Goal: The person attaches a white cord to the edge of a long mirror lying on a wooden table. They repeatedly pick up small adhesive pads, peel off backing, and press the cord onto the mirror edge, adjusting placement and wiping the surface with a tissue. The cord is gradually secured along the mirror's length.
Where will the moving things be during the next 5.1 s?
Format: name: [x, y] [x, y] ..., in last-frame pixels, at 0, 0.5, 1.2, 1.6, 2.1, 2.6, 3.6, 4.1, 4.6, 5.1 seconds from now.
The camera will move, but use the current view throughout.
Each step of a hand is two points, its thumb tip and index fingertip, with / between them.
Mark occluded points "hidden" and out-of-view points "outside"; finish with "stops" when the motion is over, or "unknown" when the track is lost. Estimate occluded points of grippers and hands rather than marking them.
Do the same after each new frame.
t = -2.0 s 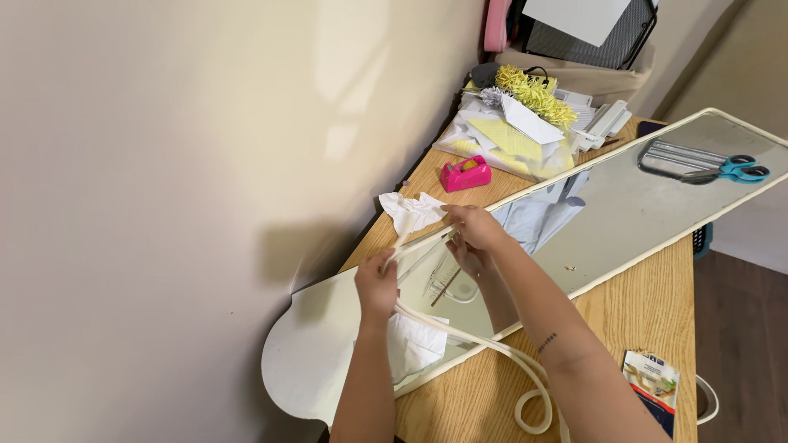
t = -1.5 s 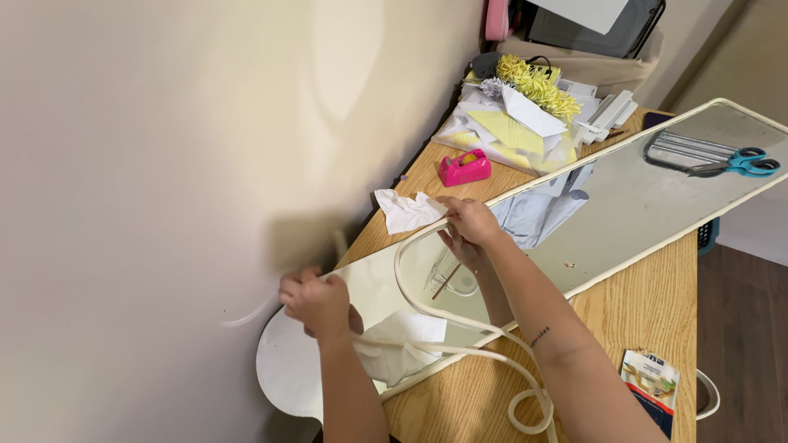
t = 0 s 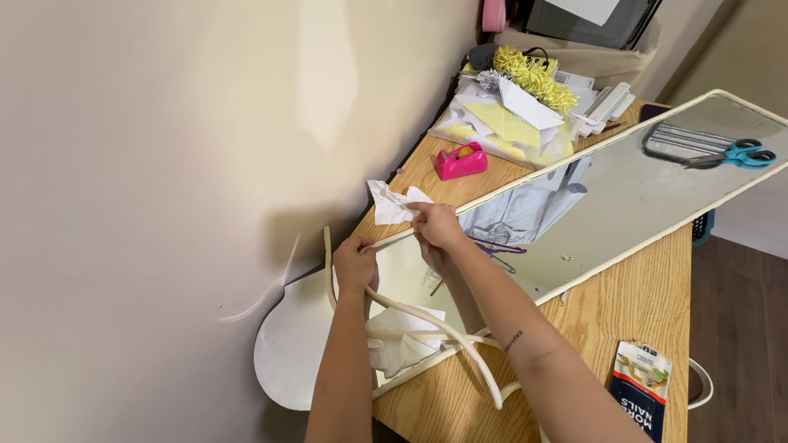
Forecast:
white cord: [376, 297] [375, 298] [377, 300] [376, 299] [377, 303] [372, 307] [352, 354] stops
No More Nails adhesive pouch: [640, 389] [640, 389] [640, 389] [640, 389] [640, 389] [640, 389] [640, 389] [627, 427] outside outside
left hand: [370, 249]/[371, 241] [368, 244]/[369, 241] [365, 246]/[366, 243] [364, 245]/[365, 242] [364, 248]/[366, 245] [359, 250]/[361, 246] [455, 265]/[454, 243] [619, 372]/[614, 363] [671, 409]/[667, 399] [681, 424]/[677, 419]
right hand: [418, 226]/[408, 207] [412, 232]/[400, 214] [432, 224]/[428, 199] [403, 253]/[403, 215] [442, 233]/[452, 196] [453, 224]/[466, 191] [655, 364]/[674, 329] [631, 399]/[666, 364] [684, 411]/[698, 374] [694, 426]/[690, 396]

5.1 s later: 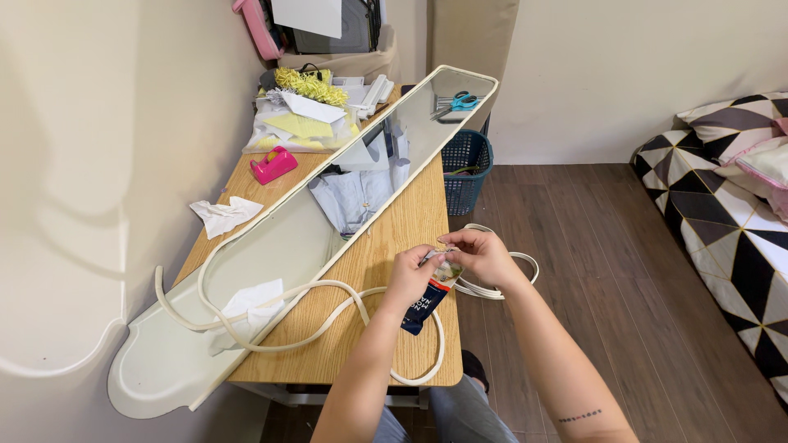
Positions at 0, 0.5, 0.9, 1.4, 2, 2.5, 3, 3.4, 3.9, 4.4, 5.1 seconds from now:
white cord: [207, 303] [207, 303] [207, 303] [207, 303] [207, 303] [207, 303] [207, 303] [207, 303] [238, 315] [233, 306] [240, 302]
No More Nails adhesive pouch: [430, 293] [425, 298] [422, 298] [421, 305] [420, 303] [419, 304] [420, 305] [420, 296] [433, 256] stops
left hand: [443, 259]/[443, 258] [440, 273]/[441, 266] [435, 266]/[437, 262] [436, 268]/[436, 270] [435, 265]/[436, 268] [434, 263]/[431, 263] [432, 260]/[434, 262] [414, 253]/[411, 246] [238, 269]/[220, 264] [242, 272]/[244, 262] [252, 278]/[259, 274]
right hand: [449, 256]/[442, 241] [449, 256]/[444, 236] [445, 269]/[440, 233] [441, 268]/[435, 250] [439, 268]/[434, 253] [437, 267]/[434, 253] [442, 267]/[438, 255] [440, 247]/[431, 225] [330, 229]/[316, 218] [263, 228]/[246, 228] [278, 228]/[264, 231]

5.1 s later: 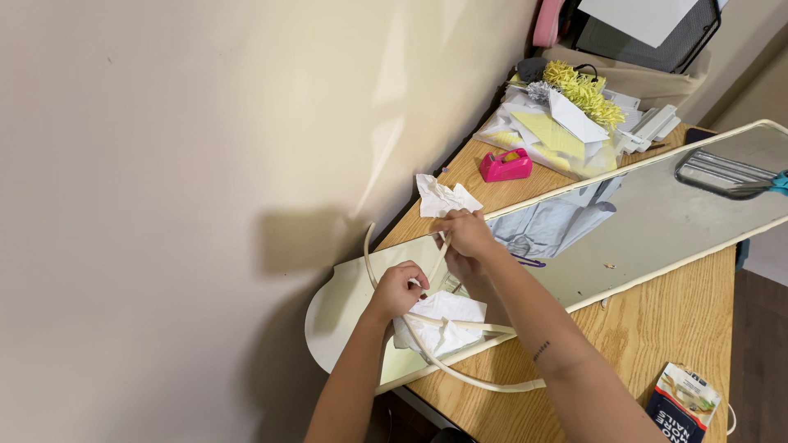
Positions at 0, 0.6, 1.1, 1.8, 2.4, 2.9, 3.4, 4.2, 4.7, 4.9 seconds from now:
white cord: [409, 325] [408, 325] [413, 332] [410, 333] [412, 334] [412, 331] [412, 331] [382, 316] stops
No More Nails adhesive pouch: [681, 406] [681, 406] [681, 406] [681, 406] [681, 406] [681, 406] [681, 406] [681, 406] outside outside
left hand: [416, 288]/[425, 289] [413, 287]/[423, 287] [417, 294]/[429, 292] [416, 294]/[427, 292] [417, 294]/[428, 292] [414, 287]/[422, 287] [411, 286]/[418, 284] [609, 367]/[586, 339] [657, 402]/[648, 386] [661, 394]/[662, 391]
right hand: [453, 239]/[436, 235] [442, 250]/[428, 245] [446, 251]/[428, 241] [441, 237]/[429, 214] [463, 237]/[451, 222] [453, 251]/[439, 233] [461, 248]/[445, 217] [696, 380]/[685, 354] [673, 394]/[683, 373] [687, 404]/[690, 374]

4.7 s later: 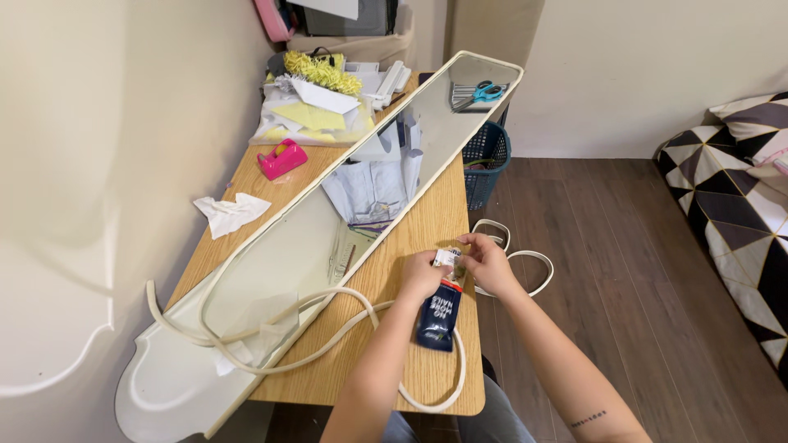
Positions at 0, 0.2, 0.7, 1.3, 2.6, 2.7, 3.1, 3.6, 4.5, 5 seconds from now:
white cord: [204, 320] [204, 320] [204, 320] [211, 301] [201, 308] stops
No More Nails adhesive pouch: [441, 302] [437, 306] [416, 300] [276, 321] [213, 328] [214, 325] [274, 299] [372, 298] [392, 309] [399, 306]
crumpled white tissue: [230, 214] [230, 214] [230, 214] [230, 214] [251, 208] [247, 215] [274, 239] [392, 247] [437, 305] [441, 300]
left hand: [451, 270]/[447, 263] [448, 263]/[450, 261] [422, 252]/[426, 253] [247, 293]/[257, 286] [206, 296]/[222, 292] [213, 293]/[227, 290] [284, 266]/[291, 270] [377, 271]/[379, 271] [405, 274]/[407, 276] [399, 260]/[407, 262]
right hand: [460, 260]/[459, 242] [460, 260]/[455, 240] [440, 253]/[430, 229] [284, 230]/[270, 223] [268, 218]/[258, 209] [262, 214]/[256, 205] [300, 240]/[295, 220] [411, 244]/[412, 228] [414, 280]/[408, 268] [420, 272]/[416, 262]

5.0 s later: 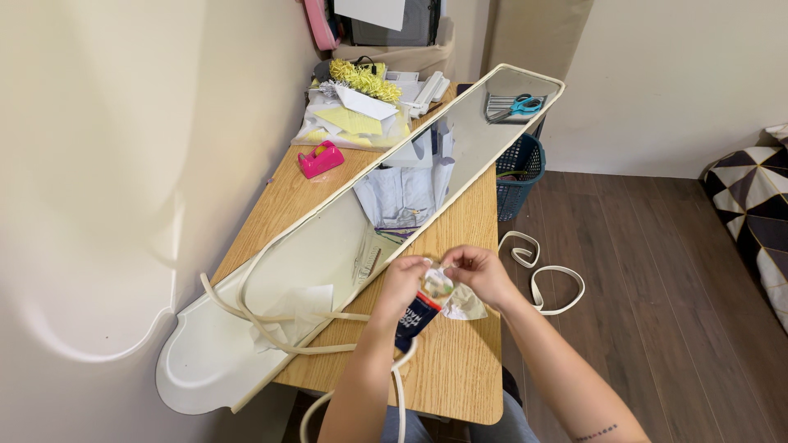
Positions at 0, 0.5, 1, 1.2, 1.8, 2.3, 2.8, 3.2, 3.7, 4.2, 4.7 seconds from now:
white cord: [243, 304] [243, 304] [270, 292] [274, 292] [280, 292] [276, 291] [279, 290] [275, 291] [280, 302] [269, 307] [266, 316]
No More Nails adhesive pouch: [424, 304] [412, 271] stops
crumpled white tissue: [465, 302] [454, 267] stops
long mirror: [379, 217] [379, 217] [389, 196] [386, 197] [377, 194] stops
left hand: [425, 261]/[433, 264] [376, 276]/[363, 260] [237, 296]/[219, 290] [236, 301]/[217, 294] [236, 298]/[219, 295] [235, 298]/[218, 296] [234, 297]/[219, 295] [230, 298]/[216, 294] [276, 280]/[259, 281] [254, 257]/[254, 254] [244, 270]/[245, 268]
right hand: [446, 274]/[442, 264] [399, 247]/[387, 226] [295, 241]/[277, 239] [295, 242]/[277, 243] [287, 254]/[267, 253] [280, 256]/[265, 253] [305, 234]/[292, 233] [293, 247]/[277, 246] [310, 221]/[289, 207] [301, 227]/[289, 220] [296, 233]/[287, 224]

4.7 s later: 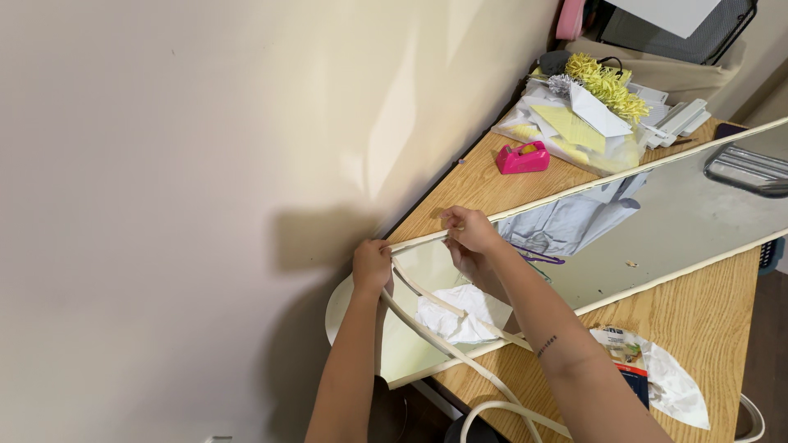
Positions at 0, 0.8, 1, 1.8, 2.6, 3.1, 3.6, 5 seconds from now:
white cord: [396, 308] [398, 307] [398, 306] [395, 305] [391, 308] [375, 337] stops
No More Nails adhesive pouch: [628, 370] [628, 370] [628, 370] [628, 370] [628, 370] [616, 428] outside outside
left hand: [388, 247]/[388, 245] [388, 248]/[389, 245] [389, 249]/[388, 247] [386, 249]/[386, 248] [375, 250]/[379, 241] [531, 336]/[522, 324] [600, 358]/[600, 352] [681, 441]/[681, 433]
right hand: [449, 232]/[444, 218] [417, 242]/[411, 229] [420, 240]/[406, 224] [428, 266]/[436, 220] [567, 250]/[556, 232] [611, 362]/[617, 344] [648, 381]/[672, 362] outside/[717, 422]

